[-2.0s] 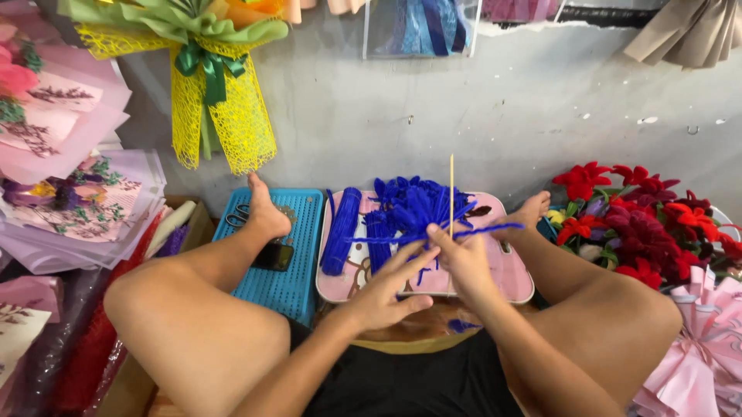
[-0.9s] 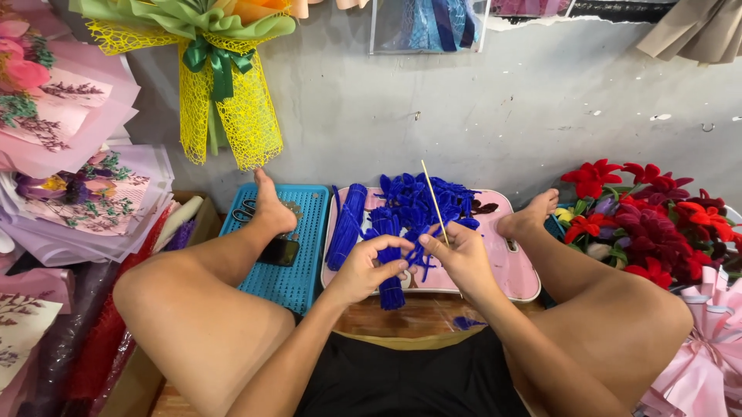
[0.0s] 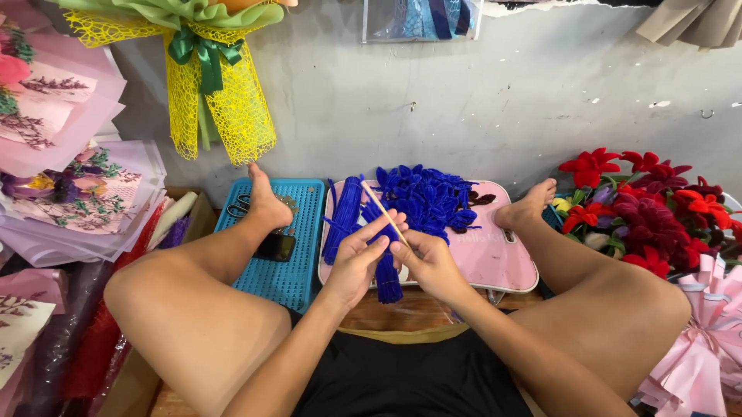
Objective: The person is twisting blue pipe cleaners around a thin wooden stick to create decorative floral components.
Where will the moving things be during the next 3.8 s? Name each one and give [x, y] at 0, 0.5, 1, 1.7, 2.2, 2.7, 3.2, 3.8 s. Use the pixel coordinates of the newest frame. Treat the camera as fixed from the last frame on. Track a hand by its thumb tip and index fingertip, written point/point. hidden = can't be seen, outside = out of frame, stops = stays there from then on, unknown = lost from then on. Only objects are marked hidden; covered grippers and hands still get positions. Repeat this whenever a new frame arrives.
thin wooden stick: [401, 237] [402, 244] [428, 229] [419, 243] [411, 247] [408, 248] [404, 252] [407, 271]
blue pipe cleaner petal: [388, 237] [386, 245] [406, 269] [401, 276] [386, 245] stops
left hand: [388, 238]/[392, 210] [390, 240]/[395, 211] [417, 283]/[432, 269] [423, 294]/[437, 291] [382, 235]/[392, 203] [385, 233]/[392, 212] [392, 242]/[386, 209] [398, 248]/[392, 216]
right hand: [393, 241]/[391, 255] [393, 259]/[398, 268] [413, 246]/[415, 246] [402, 261]/[402, 259] [393, 251]/[390, 253] [395, 254]/[397, 264] [396, 253]/[392, 246] [400, 255]/[399, 254]

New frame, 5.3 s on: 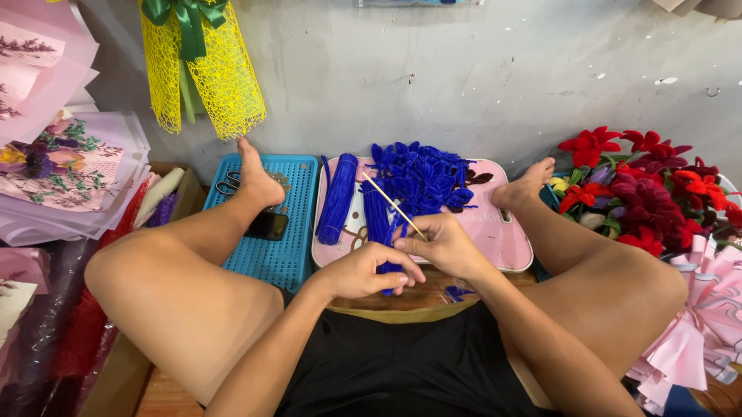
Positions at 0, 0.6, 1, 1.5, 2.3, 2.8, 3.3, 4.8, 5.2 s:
thin wooden stick: [415, 228] [449, 204] [439, 213] [442, 207] [438, 210] [430, 217] [422, 218] [412, 220] [432, 218]
blue pipe cleaner petal: [391, 261] [386, 216] [375, 219] [375, 222] [374, 221] [357, 213] [360, 215] [375, 233] [373, 209]
left hand: [405, 279]/[423, 279] [392, 223]/[392, 201] [391, 217]/[392, 207] [386, 216]/[390, 211] [383, 214]/[383, 211] [369, 205]/[372, 198] [372, 209]/[375, 203] [392, 234]/[391, 232] [391, 200]/[391, 199]
right hand: [391, 242]/[391, 242] [411, 212]/[411, 210] [404, 222]/[403, 218] [405, 217]/[404, 215] [409, 217]/[406, 215] [419, 209]/[420, 201] [409, 218]/[409, 227] [394, 226]/[397, 226] [395, 220]/[393, 220]

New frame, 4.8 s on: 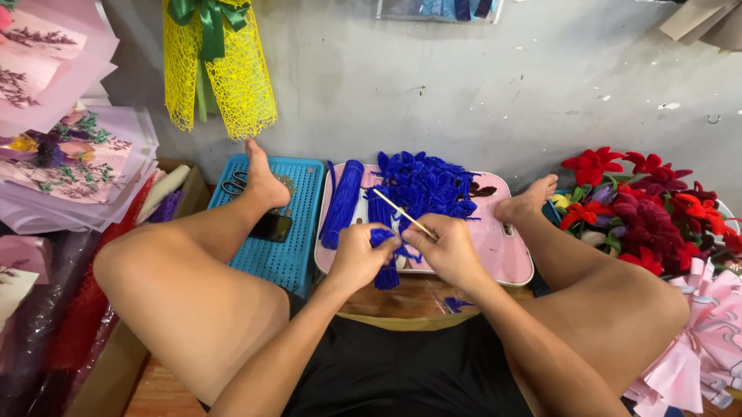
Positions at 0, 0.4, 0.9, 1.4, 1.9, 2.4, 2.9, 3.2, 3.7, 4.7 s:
thin wooden stick: [422, 228] [443, 227] [436, 242] [427, 238] [409, 238] [411, 236] [418, 231] [425, 226] [420, 240] [415, 242]
blue pipe cleaner petal: [385, 239] [385, 215] [387, 232] [395, 245] [386, 232] [390, 226] [393, 218] [398, 222] [391, 217] [382, 240]
left hand: [402, 241]/[401, 239] [404, 207]/[403, 205] [404, 240]/[404, 233] [416, 255]/[416, 245] [406, 234]/[403, 228] [386, 212]/[378, 212] [389, 218]/[394, 216] [392, 223]/[398, 217] [381, 215]/[389, 213] [378, 222]/[383, 225]
right hand: [404, 233]/[407, 233] [405, 227]/[404, 227] [402, 242]/[402, 243] [401, 265]/[408, 264] [401, 245]/[401, 262] [400, 240]/[396, 251] [400, 237]/[402, 232] [409, 231]/[408, 231] [396, 241]/[397, 239] [397, 243]/[395, 248]

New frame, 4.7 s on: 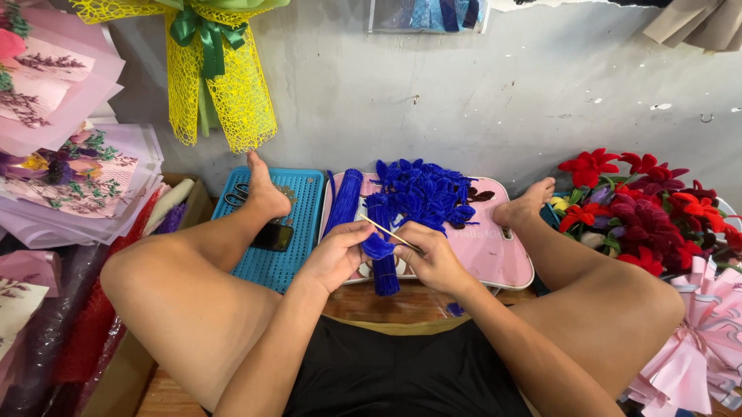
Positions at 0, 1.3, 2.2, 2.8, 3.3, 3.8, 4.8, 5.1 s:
thin wooden stick: [408, 244] [413, 237] [410, 237] [407, 244] [416, 235] [413, 241] [415, 236] [419, 234]
blue pipe cleaner petal: [377, 244] [383, 231] [380, 231] [373, 232] [382, 215] [382, 215] [385, 218] [385, 224]
left hand: [373, 228]/[378, 230] [378, 223]/[383, 224] [379, 224]/[378, 220] [368, 217]/[371, 217] [398, 234]/[397, 231] [391, 234]/[389, 242] [395, 229]/[393, 230] [393, 232]/[395, 232]
right hand: [391, 246]/[389, 251] [396, 242]/[392, 238] [391, 244]/[386, 239] [388, 247]/[384, 230] [393, 247]/[399, 240] [392, 244]/[393, 243] [393, 243]/[395, 238] [393, 241]/[394, 237]

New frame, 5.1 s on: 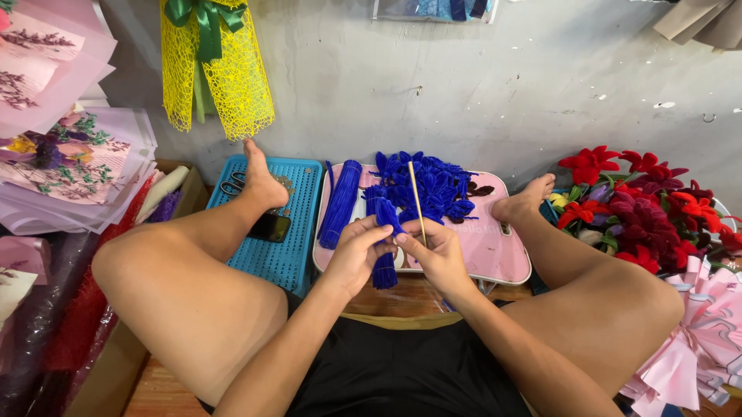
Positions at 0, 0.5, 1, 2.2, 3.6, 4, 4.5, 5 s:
thin wooden stick: [422, 229] [423, 230] [430, 225] [442, 230] [450, 220] [435, 226] [442, 215] [442, 227]
blue pipe cleaner petal: [387, 218] [389, 216] [390, 219] [396, 234] [404, 237] [397, 236] [398, 233] [392, 233]
left hand: [396, 227]/[397, 227] [399, 225]/[397, 226] [395, 224]/[393, 230] [394, 231]/[395, 230] [391, 232]/[393, 242] [384, 227]/[392, 239] [389, 234]/[380, 242] [368, 217]/[375, 223]
right hand: [395, 236]/[396, 231] [397, 235]/[398, 227] [405, 237]/[403, 231] [414, 242]/[411, 240] [423, 226]/[416, 233] [412, 233]/[405, 242] [416, 223]/[410, 229] [414, 233]/[409, 233]

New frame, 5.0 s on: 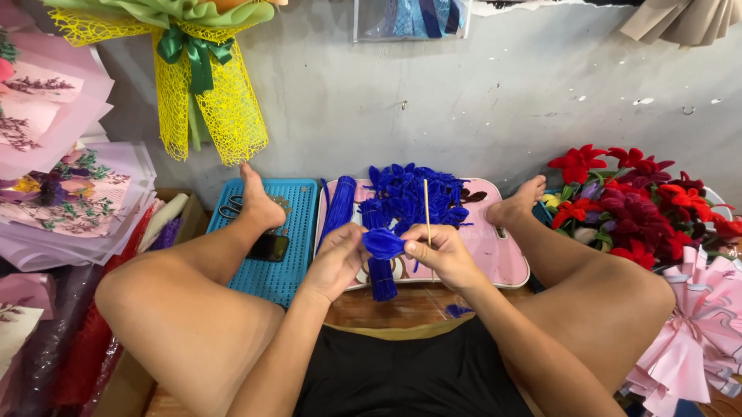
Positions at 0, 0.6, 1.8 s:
thin wooden stick: [429, 234] [396, 250] [410, 226]
blue pipe cleaner petal: [384, 243] [426, 231] hidden
left hand: [358, 229]/[365, 235] [358, 231]/[361, 235] [381, 257]/[369, 257]
right hand: [403, 242]/[398, 243] [384, 257]/[396, 261] [392, 233]/[389, 233]

